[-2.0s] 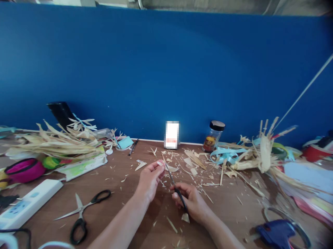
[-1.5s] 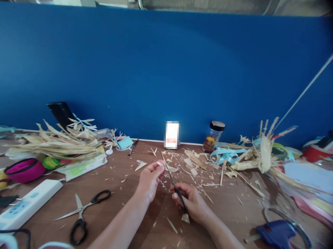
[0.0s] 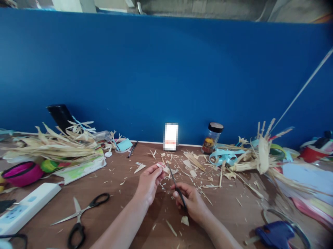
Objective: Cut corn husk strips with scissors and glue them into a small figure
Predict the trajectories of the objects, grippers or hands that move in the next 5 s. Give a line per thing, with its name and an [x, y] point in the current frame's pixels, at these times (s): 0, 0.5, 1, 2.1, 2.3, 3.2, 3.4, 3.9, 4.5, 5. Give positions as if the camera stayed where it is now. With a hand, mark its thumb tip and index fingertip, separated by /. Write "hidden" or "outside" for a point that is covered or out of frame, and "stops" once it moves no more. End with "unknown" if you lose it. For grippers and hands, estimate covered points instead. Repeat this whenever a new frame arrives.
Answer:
black-handled scissors: [177, 189] [181, 184] [175, 190] stops
small leaf-shaped corn husk piece: [163, 167] [164, 170] [168, 173] stops
left hand: [163, 168]/[163, 164] [166, 169]/[164, 166] [169, 170]/[168, 170] [168, 170]/[167, 175] stops
right hand: [173, 192]/[172, 190] [177, 188]/[182, 183] [172, 194]/[170, 190] [170, 195]/[168, 191] [169, 196]/[169, 192] [170, 195]/[170, 193] stops

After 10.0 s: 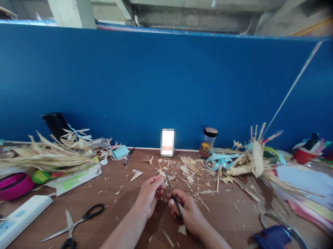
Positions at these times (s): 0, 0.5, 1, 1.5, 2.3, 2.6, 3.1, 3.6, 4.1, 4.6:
black-handled scissors: [173, 196] [172, 197] [172, 197] [173, 198] [172, 197] [172, 197] [173, 196] [174, 196] [182, 192] [184, 189]
small leaf-shaped corn husk piece: [164, 178] [164, 178] [164, 179] [164, 179] [164, 179] [164, 179] [164, 179] [165, 179] [155, 176] [147, 171]
left hand: [165, 178]/[164, 177] [166, 178]/[165, 179] [165, 178]/[165, 179] [166, 178]/[165, 180] [166, 178]/[165, 180] [166, 178]/[165, 180] [165, 178]/[164, 179] [166, 180]/[165, 177] [156, 175]/[155, 172] [149, 170]/[149, 167]
right hand: [169, 199]/[169, 199] [169, 201]/[168, 200] [168, 201]/[168, 201] [169, 201]/[168, 201] [169, 201]/[169, 202] [169, 200]/[169, 203] [169, 200]/[169, 200] [170, 198]/[169, 198] [185, 200]/[188, 197] [188, 197]/[187, 193]

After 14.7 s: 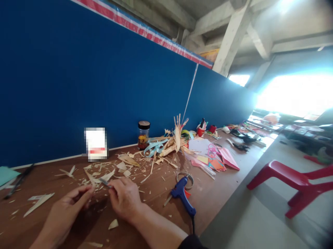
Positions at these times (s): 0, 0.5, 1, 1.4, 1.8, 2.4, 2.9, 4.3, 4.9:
black-handled scissors: [109, 185] [107, 190] [105, 194] [105, 194] [105, 194] [105, 194] [105, 194] hidden hidden
small leaf-shaped corn husk piece: hidden [21, 195] [2, 200] outside outside outside [45, 188] [94, 189] [100, 190]
V-shaped corn husk piece: [38, 201] [38, 201] [38, 201] [38, 201] [33, 205] [31, 206] [60, 192] [100, 189] [103, 192]
right hand: [113, 190]/[109, 186] [96, 189]/[91, 185] [69, 198]/[68, 200] [74, 196]/[74, 196] [46, 199]/[48, 196] [43, 202]/[44, 201] [71, 187]/[68, 188] [104, 184]/[107, 182] [106, 184]/[109, 184]

